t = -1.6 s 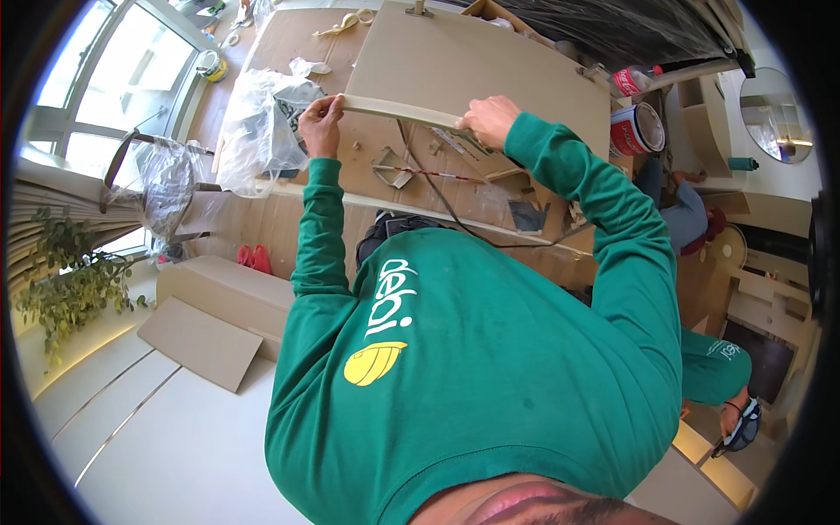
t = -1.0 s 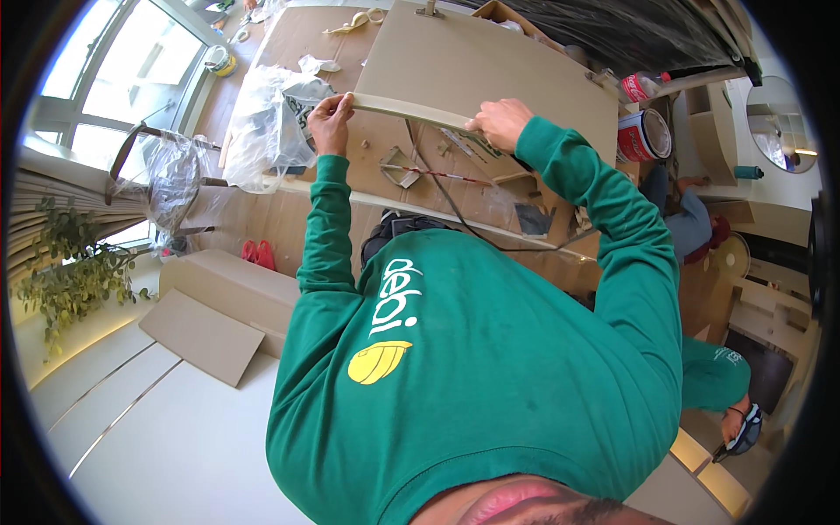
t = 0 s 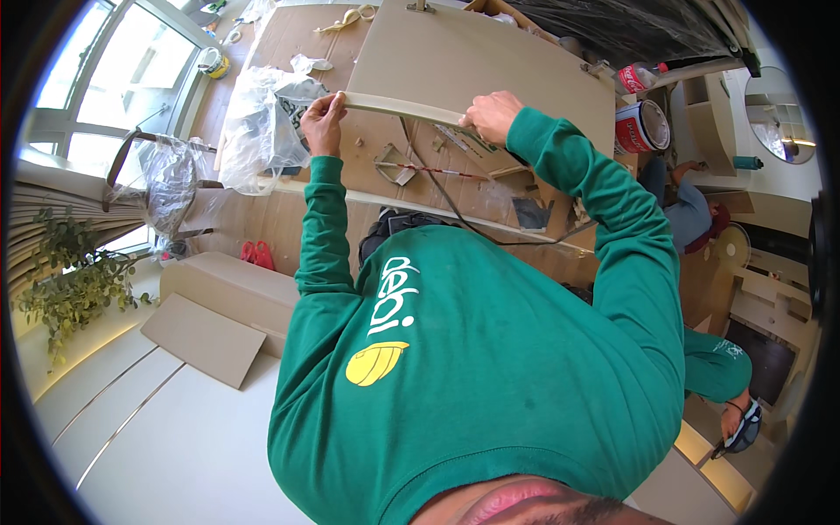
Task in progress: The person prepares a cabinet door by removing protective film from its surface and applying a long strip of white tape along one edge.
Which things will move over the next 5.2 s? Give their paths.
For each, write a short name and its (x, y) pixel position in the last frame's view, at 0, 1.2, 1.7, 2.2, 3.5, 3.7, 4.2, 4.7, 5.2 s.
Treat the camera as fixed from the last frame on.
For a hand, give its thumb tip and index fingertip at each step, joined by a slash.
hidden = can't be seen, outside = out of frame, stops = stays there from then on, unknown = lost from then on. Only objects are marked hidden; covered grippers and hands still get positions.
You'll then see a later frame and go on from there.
left hand: (338, 96)/(339, 96) (390, 145)/(397, 110) (331, 105)/(331, 104) (340, 91)/(335, 96) (339, 95)/(336, 101) (338, 97)/(335, 101) (339, 96)/(336, 101) (340, 97)/(336, 102) (411, 127)/(401, 90)

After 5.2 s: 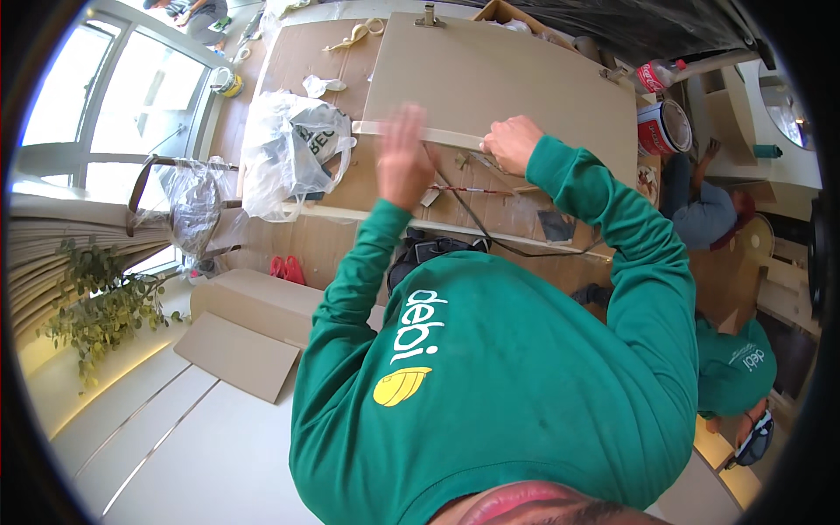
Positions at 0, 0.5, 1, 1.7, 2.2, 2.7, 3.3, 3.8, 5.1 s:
long strip of white tape: (437, 136) (424, 135) (429, 136) (542, 154) (540, 157) (534, 156) (528, 154) (528, 154) (540, 156)
left hand: (432, 152)/(418, 116) (351, 162)/(332, 125) (471, 186)/(479, 139) (459, 182)/(469, 132) (459, 179)/(469, 132) (460, 177)/(467, 132) (463, 175)/(463, 130) (462, 173)/(463, 130) (472, 169)/(484, 132)
right hand: (498, 149)/(499, 151) (495, 148)/(496, 149) (497, 147)/(493, 140) (638, 180)/(632, 169) (638, 195)/(634, 191) (641, 191)/(635, 187) (640, 194)/(635, 192) (638, 193)/(633, 191) (653, 200)/(647, 196)

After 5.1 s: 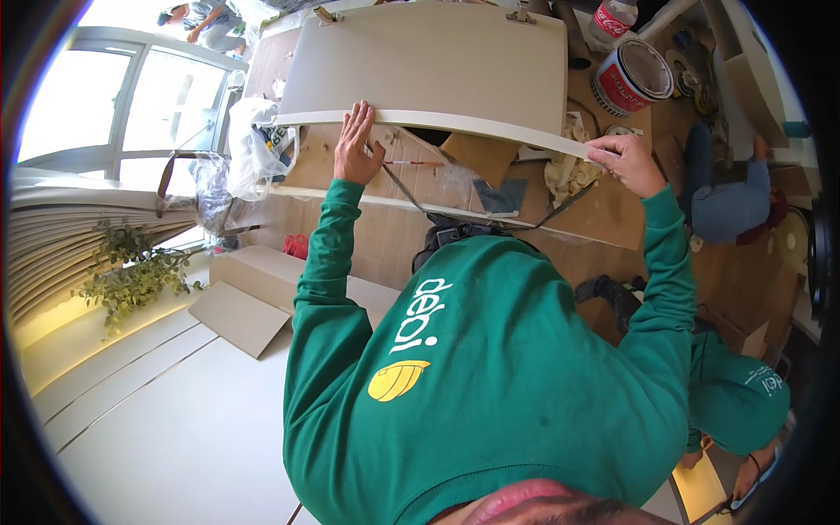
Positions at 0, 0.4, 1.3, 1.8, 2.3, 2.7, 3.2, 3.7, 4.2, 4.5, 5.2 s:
left hand: (372, 142)/(373, 106) (376, 136)/(372, 107) (395, 110)/(372, 113) (399, 116)/(370, 111) (395, 117)/(369, 110) unknown

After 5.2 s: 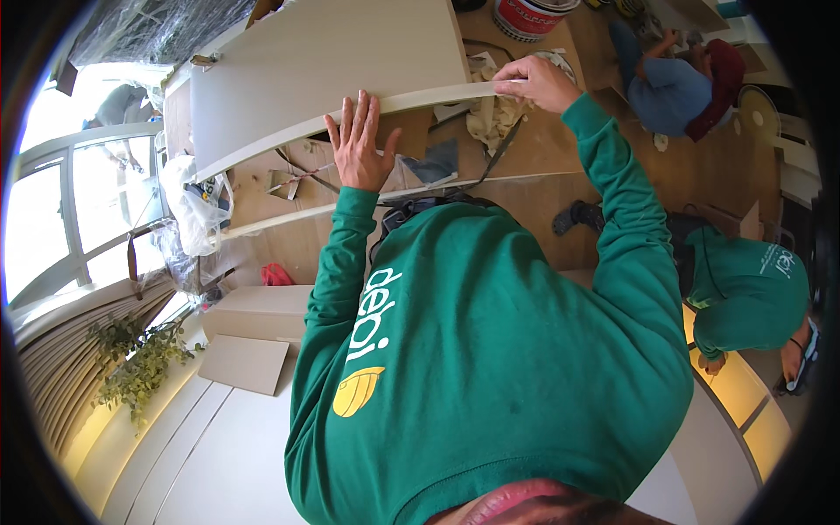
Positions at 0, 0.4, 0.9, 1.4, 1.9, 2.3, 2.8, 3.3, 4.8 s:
right hand: (498, 88)/(499, 86) (496, 89)/(497, 87) (496, 88)/(496, 86) (496, 90)/(497, 88) (497, 89)/(498, 87) (494, 90)/(492, 74) (479, 90)/(484, 82) (478, 90)/(485, 86) (517, 164)/(530, 138)

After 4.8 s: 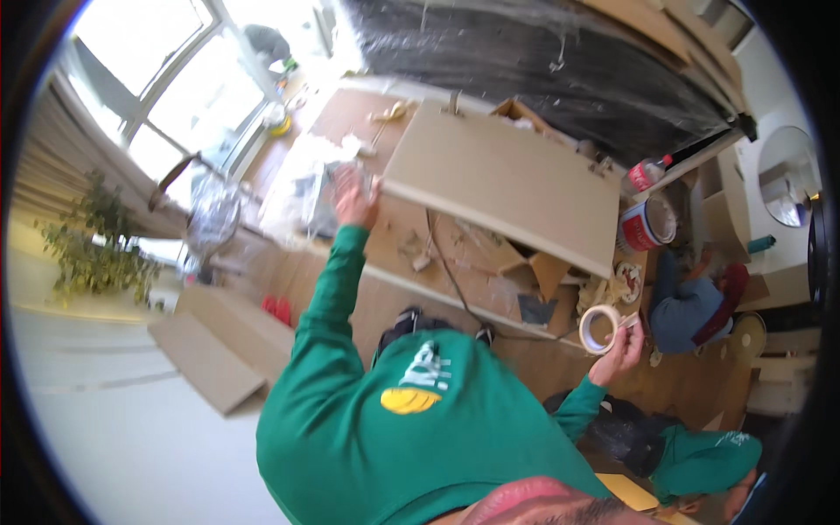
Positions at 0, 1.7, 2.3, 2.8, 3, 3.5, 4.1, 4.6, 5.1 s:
beige cabinet door with hinges: (505, 181) (505, 181) (505, 181) (509, 191) (506, 184) (486, 193) (479, 191) (509, 198) (509, 198)
roll of white masking tape: (600, 329) (539, 412) (634, 278) (628, 239) (623, 265) (506, 299) (545, 351) (593, 366) (610, 236)
long strip of white tape: (492, 228) (492, 228) (492, 228) (491, 231) (476, 219) (431, 177) (423, 178) (453, 183) (453, 183)
left hand: (375, 185)/(347, 169) (545, 387)/(538, 382) (423, 235)/(435, 240) (415, 199)/(414, 193) (398, 161)/(400, 157) (432, 94)/(438, 99) (429, 140)/(416, 124) (522, 225)/(517, 202) (459, 287)/(465, 291)
right hand: (622, 326)/(634, 314) (524, 423)/(534, 411) (611, 280)/(617, 277) (614, 228)/(615, 228) (602, 260)/(607, 263) (482, 281)/(514, 293) (529, 344)/(537, 342) (580, 370)/(581, 362) (591, 233)/(598, 224)

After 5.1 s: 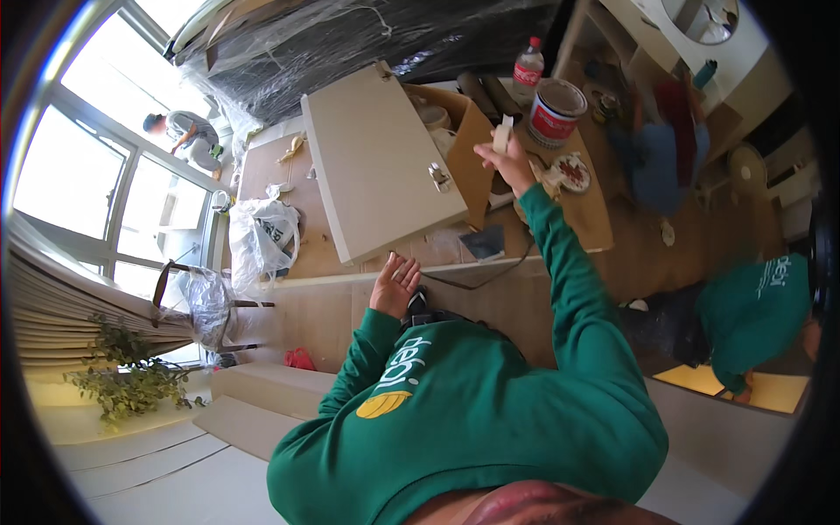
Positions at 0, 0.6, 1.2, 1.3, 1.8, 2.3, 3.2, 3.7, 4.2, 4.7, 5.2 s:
beige cabinet door with hinges: (379, 164) (372, 158) (397, 146) (404, 151) (430, 160) (406, 155) stops
roll of white masking tape: (501, 139) (480, 166) (461, 190) (458, 203) (484, 253) (447, 231) (411, 228) (368, 234) (375, 204) (401, 225) (442, 243)
long strip of white tape: (323, 180) (307, 174) (352, 86) (370, 95) (405, 106) stops
left hand: (387, 256)/(403, 257) (360, 249)/(355, 244) (296, 155)/(304, 152) (307, 138)/(314, 139) (320, 135)/(326, 139) (329, 230)/(329, 226) (345, 237)/(357, 233) (348, 231)/(353, 233) (317, 207)/(321, 212) (325, 216)/(314, 208) (369, 239)/(362, 240)
right hand: (477, 146)/(487, 136) (416, 104)/(418, 105) (459, 168)/(465, 163) (459, 182)/(467, 178) (490, 245)/(490, 240) (445, 249)/(448, 239) (404, 247)/(410, 236) (358, 255)/(363, 234) (366, 216)/(352, 194) (405, 232)/(390, 215) (447, 251)/(440, 229)

